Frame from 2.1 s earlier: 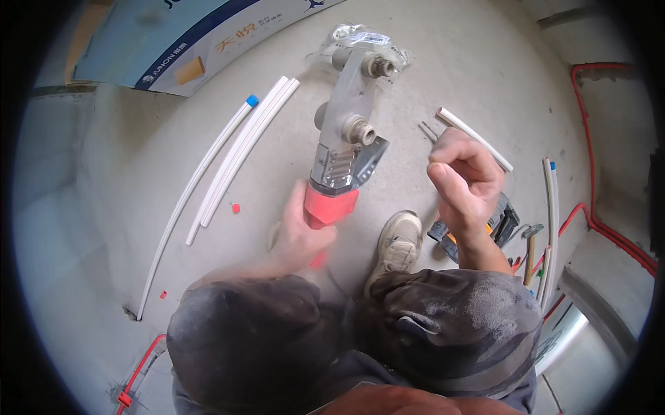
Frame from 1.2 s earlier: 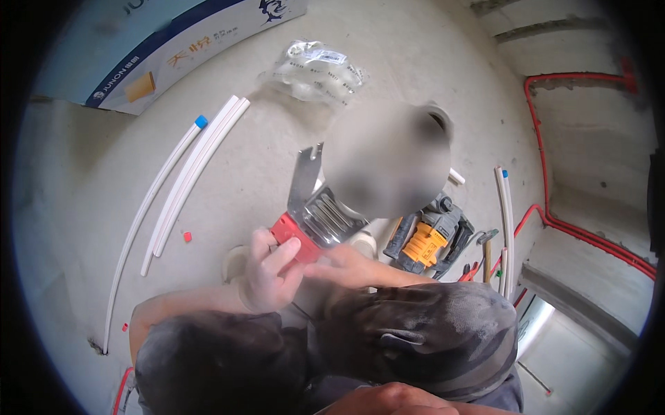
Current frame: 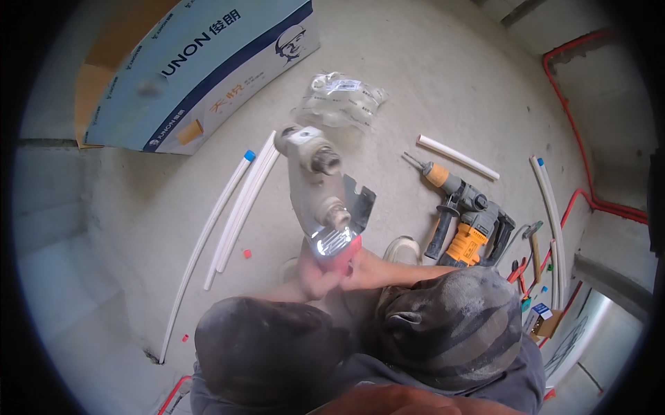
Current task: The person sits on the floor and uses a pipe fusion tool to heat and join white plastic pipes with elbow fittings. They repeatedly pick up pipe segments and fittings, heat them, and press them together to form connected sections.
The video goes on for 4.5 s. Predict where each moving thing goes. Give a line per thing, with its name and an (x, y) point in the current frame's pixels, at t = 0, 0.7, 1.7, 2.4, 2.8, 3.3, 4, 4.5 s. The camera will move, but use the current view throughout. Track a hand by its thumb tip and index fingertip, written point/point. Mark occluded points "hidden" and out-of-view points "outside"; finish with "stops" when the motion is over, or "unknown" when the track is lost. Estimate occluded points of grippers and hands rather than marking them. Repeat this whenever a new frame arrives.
pipe fusion tool with red handle: (326, 223) (396, 268) (340, 241) (320, 233) (319, 245) (328, 245) stops
white elbow fitting: (353, 201) (353, 201) (353, 201) (353, 201) (353, 201) (344, 204) (364, 194) (375, 166)
white pipe with red stripe: (246, 202) (246, 202) (246, 202) (246, 202) (246, 202) (246, 202) (244, 207) (228, 211)
left hand: (340, 267)/(346, 232) (354, 292)/(344, 259) (345, 271)/(332, 271) (322, 272)/(311, 276) (293, 281)/(288, 283) (283, 259)/(282, 254) (248, 226)/(244, 211) (219, 227)/(218, 217)
right hand: (341, 281)/(321, 251) (407, 308)/(387, 305) (357, 292)/(361, 288) (309, 332)/(310, 324) (324, 323)/(321, 316) (354, 220)/(358, 208) (356, 182)/(353, 186) (362, 140)/(356, 151)

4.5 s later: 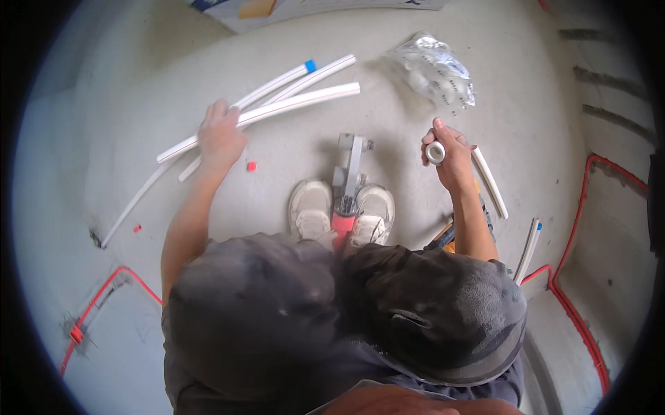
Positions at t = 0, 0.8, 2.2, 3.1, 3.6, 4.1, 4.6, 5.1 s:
white elbow fitting: (435, 153) (418, 146) (456, 136) (406, 141) (407, 152) (408, 161) (414, 151) (406, 157)
white pipe with red stripe: (255, 115) (267, 118) (295, 92) (312, 103) (281, 92) (298, 56) (245, 108) (244, 132)
left hand: (232, 127)/(235, 115) (312, 128)/(286, 119) (293, 98)/(274, 91) (282, 118)/(287, 94) (278, 103)/(290, 83) (330, 133)/(323, 111) (314, 125)/(298, 114) (308, 154)/(291, 135)
right hand: (436, 122)/(420, 126) (428, 117)/(399, 130) (473, 103)/(454, 107) (400, 98)/(377, 97) (385, 119)/(390, 86) (383, 139)/(395, 144) (424, 128)/(409, 135) (415, 154)/(397, 151)

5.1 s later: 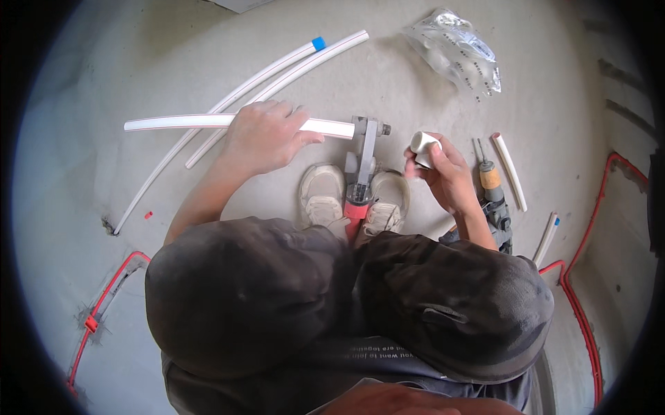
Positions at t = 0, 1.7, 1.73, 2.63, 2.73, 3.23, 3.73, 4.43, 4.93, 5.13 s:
white elbow fitting: (425, 147) (403, 142) (403, 142) (404, 167) (397, 178) (390, 178) (389, 181) (388, 183) (389, 193) (388, 192)
white pipe with red stripe: (244, 122) (258, 117) (259, 117) (254, 138) (257, 148) (263, 155) (267, 157) (270, 156) (263, 164) (264, 164)
left hand: (317, 140)/(299, 120) (315, 136)/(304, 124) (315, 137)/(304, 124) (303, 155)/(290, 145) (306, 167)/(293, 156) (319, 173)/(300, 165) (322, 177)/(305, 168) (327, 177)/(308, 171) (320, 184)/(297, 179) (322, 185)/(300, 180)
right hand: (435, 143)/(416, 138) (402, 145)/(392, 147) (401, 145)/(391, 147) (407, 163)/(396, 174) (401, 172)/(390, 185) (389, 179)/(380, 178) (386, 189)/(380, 186) (387, 190)/(377, 182) (375, 209)/(369, 200) (376, 208)/(373, 202)

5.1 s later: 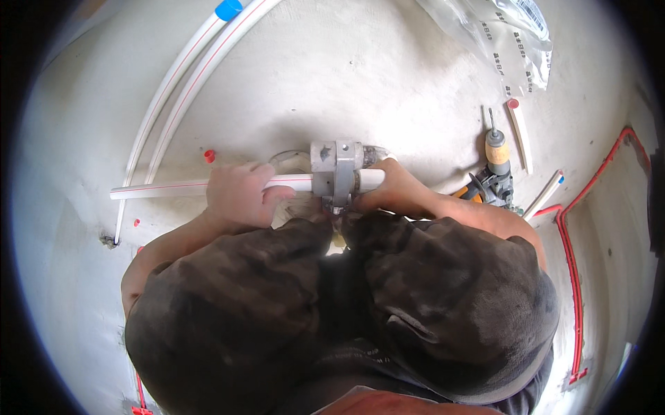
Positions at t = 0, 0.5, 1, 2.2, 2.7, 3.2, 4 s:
white elbow fitting: (371, 179) (369, 178) (368, 179) (366, 172) (365, 164) (368, 164) (370, 157)
white pipe with red stripe: (216, 187) (216, 186) (215, 186) (211, 185) (212, 182) (210, 175) (217, 180)
left hand: (289, 190)/(263, 188) (288, 191)/(264, 186) (289, 189)/(263, 187) (292, 185)/(267, 183) (295, 173)/(269, 172) (299, 181)/(280, 171) (286, 182)/(284, 169)
right hand: (358, 207)/(354, 191) (358, 204)/(353, 189) (353, 201)/(351, 187) (351, 197)/(343, 167) (360, 189)/(349, 170) (362, 185)/(360, 185) (364, 185)/(355, 170)

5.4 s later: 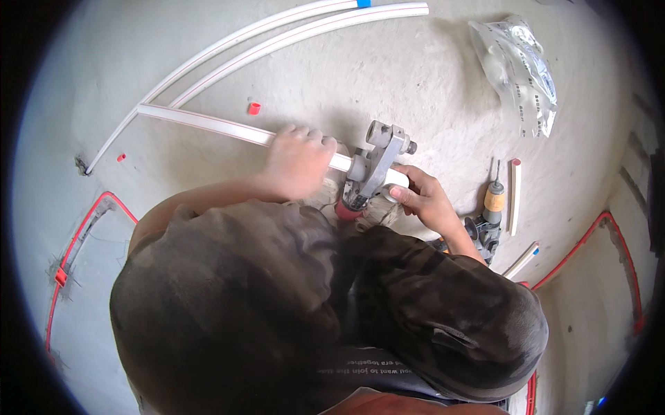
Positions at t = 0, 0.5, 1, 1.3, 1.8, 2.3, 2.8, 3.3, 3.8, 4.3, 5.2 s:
white elbow fitting: (396, 182) (395, 181) (396, 183) (398, 185) (465, 192) (469, 205) (463, 214) (454, 215) (455, 216) (463, 207) (471, 252)
white pipe with red stripe: (253, 135) (252, 133) (239, 127) (263, 125) (272, 117) (301, 125) (292, 126) (280, 122) (278, 122) (267, 94) hidden
left hand: (324, 165)/(321, 150) (330, 169)/(321, 151) (299, 158)/(286, 136) (325, 171)/(316, 140) (348, 179)/(336, 146) (397, 191)/(393, 145) (388, 196)/(390, 155) (388, 196)/(388, 162) (395, 194)/(389, 166) (403, 189)/(403, 158) unknown
right hand: (390, 192)/(390, 174) (387, 189)/(384, 174) (392, 186)/(384, 174) (396, 182)/(385, 182) (455, 206)/(457, 176) (442, 229)/(468, 180) (427, 235)/(467, 185) (417, 228)/(462, 186) (418, 229)/(464, 184) (433, 219)/(469, 174) (439, 275)/(469, 224)

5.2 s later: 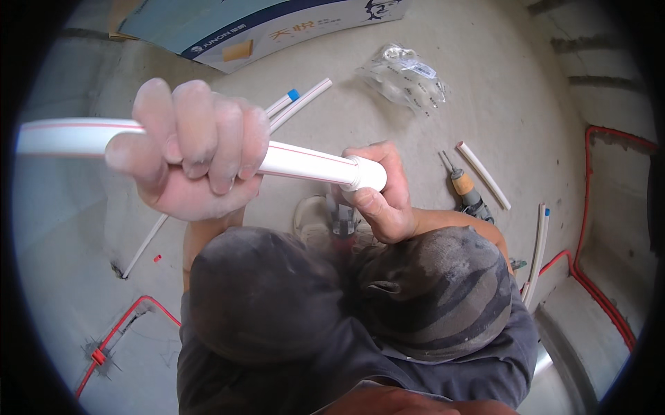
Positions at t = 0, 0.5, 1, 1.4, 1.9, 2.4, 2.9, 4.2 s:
white elbow fitting: (369, 175) (366, 197) (372, 181) (401, 194) (392, 188) (426, 188) (413, 187) (400, 211)
white pipe with red stripe: (192, 145) (183, 201) (301, 127) (486, 94) (458, 88) (478, 74) (470, 73) (491, 107)
left hand: (114, 163)/(168, 165) (125, 296)/(150, 245) unknown
right hand: (359, 199)/(354, 160) (351, 233)/(341, 176) (418, 153)/(355, 151) (411, 152)/(382, 164) (403, 147)/(375, 173) (401, 190)/(410, 193) (385, 193)/(399, 190) (362, 219)/(384, 186)

